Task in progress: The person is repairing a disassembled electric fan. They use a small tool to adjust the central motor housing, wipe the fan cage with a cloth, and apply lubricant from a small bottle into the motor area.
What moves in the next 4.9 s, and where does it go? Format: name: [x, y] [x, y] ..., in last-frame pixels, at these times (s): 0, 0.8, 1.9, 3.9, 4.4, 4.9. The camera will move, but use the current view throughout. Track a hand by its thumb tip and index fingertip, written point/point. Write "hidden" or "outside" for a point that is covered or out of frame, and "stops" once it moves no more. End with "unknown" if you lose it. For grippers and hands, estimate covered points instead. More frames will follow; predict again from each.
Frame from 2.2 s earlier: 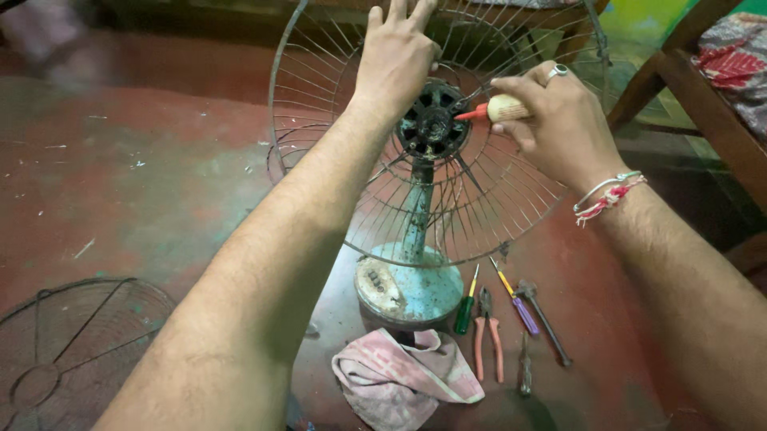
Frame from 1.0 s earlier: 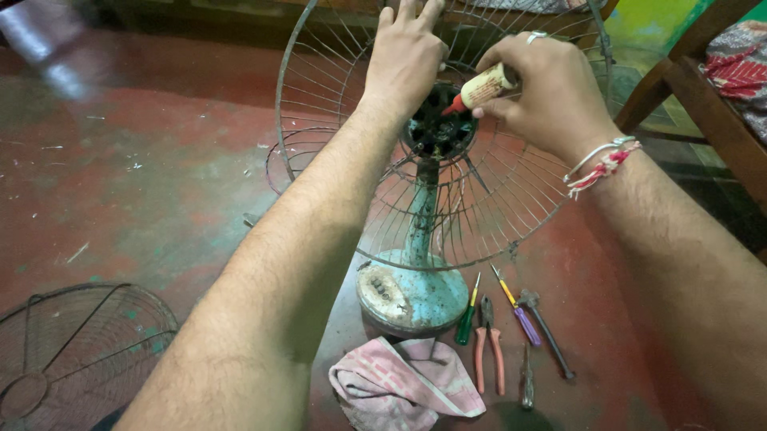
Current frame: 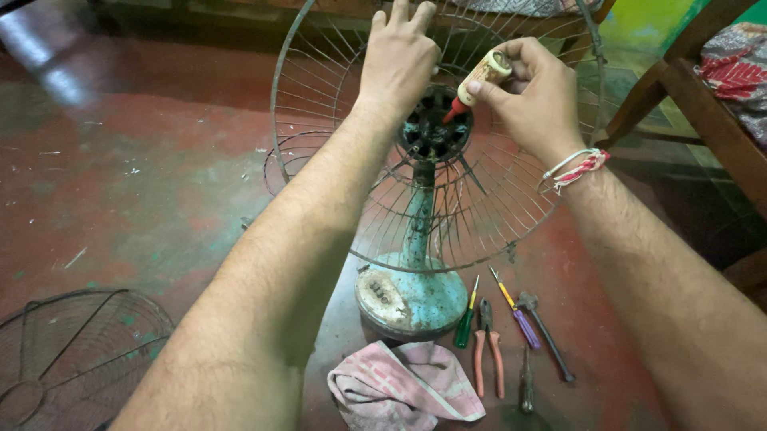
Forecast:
small oil bottle with red nozzle: [481, 80] [479, 77] [484, 75] [599, 264] [574, 301] [569, 313]
blue table fan with wire guard: [434, 128] [435, 126] [438, 127] hidden hidden [456, 185]
right hand: [471, 86]/[494, 60] [468, 81]/[492, 58] [476, 74]/[496, 59] [588, 271]/[603, 259] [566, 309]/[580, 297] [596, 293]/[618, 270]

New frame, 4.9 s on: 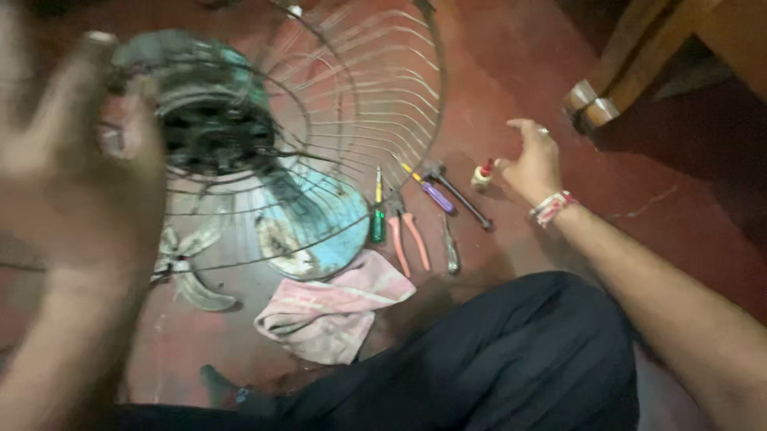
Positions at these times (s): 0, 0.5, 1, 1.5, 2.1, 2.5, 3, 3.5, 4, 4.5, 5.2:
blue table fan with wire guard: [213, 134] [213, 134] [228, 142] [229, 139] [237, 134] [234, 143] stops
right hand: [495, 160]/[509, 126] [312, 145]/[309, 138] [207, 185]/[220, 172] [200, 164]/[233, 175] [221, 154]/[253, 176] [212, 173]/[252, 177] [198, 184]/[239, 176] [199, 176]/[246, 180] [199, 170]/[236, 185] [196, 166]/[241, 180] [219, 150]/[252, 172]

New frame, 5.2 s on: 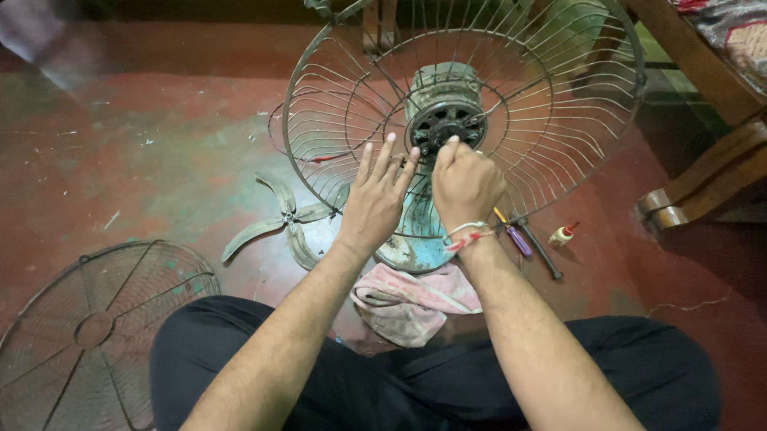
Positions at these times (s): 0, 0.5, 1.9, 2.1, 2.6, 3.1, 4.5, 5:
left hand: [399, 186]/[414, 148] [398, 187]/[415, 148] [399, 162]/[413, 118] [404, 161]/[415, 96] [394, 146]/[421, 86] [390, 125]/[415, 81] stops
right hand: [451, 135]/[454, 156] [444, 144]/[456, 148] [475, 148]/[479, 148] [465, 155]/[472, 145] [474, 160]/[478, 149] [435, 147]/[448, 149] [436, 146]/[446, 153] [436, 150]/[430, 171]

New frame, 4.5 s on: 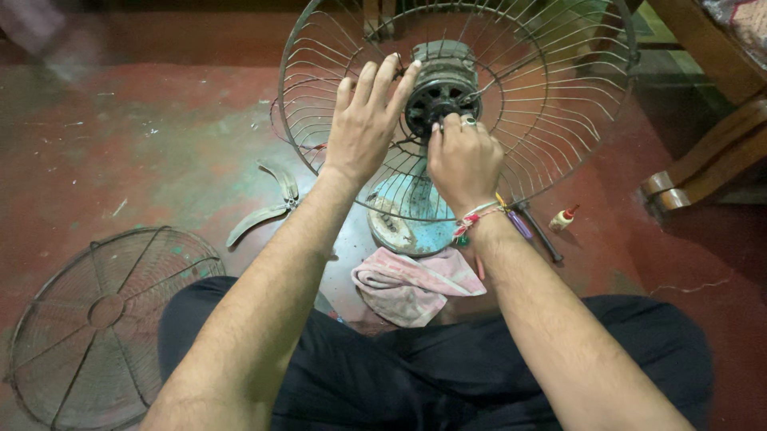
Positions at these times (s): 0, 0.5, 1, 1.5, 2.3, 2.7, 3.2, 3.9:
pink cloth: [412, 284] [412, 284] [412, 284] [412, 284] [412, 284] [412, 284] [404, 283] [415, 255]
left hand: [390, 105]/[413, 60] [388, 107]/[411, 60] [388, 106]/[414, 60] [386, 108]/[413, 61] [383, 121]/[408, 73] [401, 204]/[395, 195] [391, 249]/[387, 238] [405, 258]/[401, 241]
right hand: [435, 126]/[446, 133] [435, 130]/[430, 152] [450, 121]/[432, 146] [439, 122]/[451, 143] [457, 162]/[446, 186] [429, 236]/[437, 239] [422, 270]/[420, 262] [466, 226]/[467, 220]

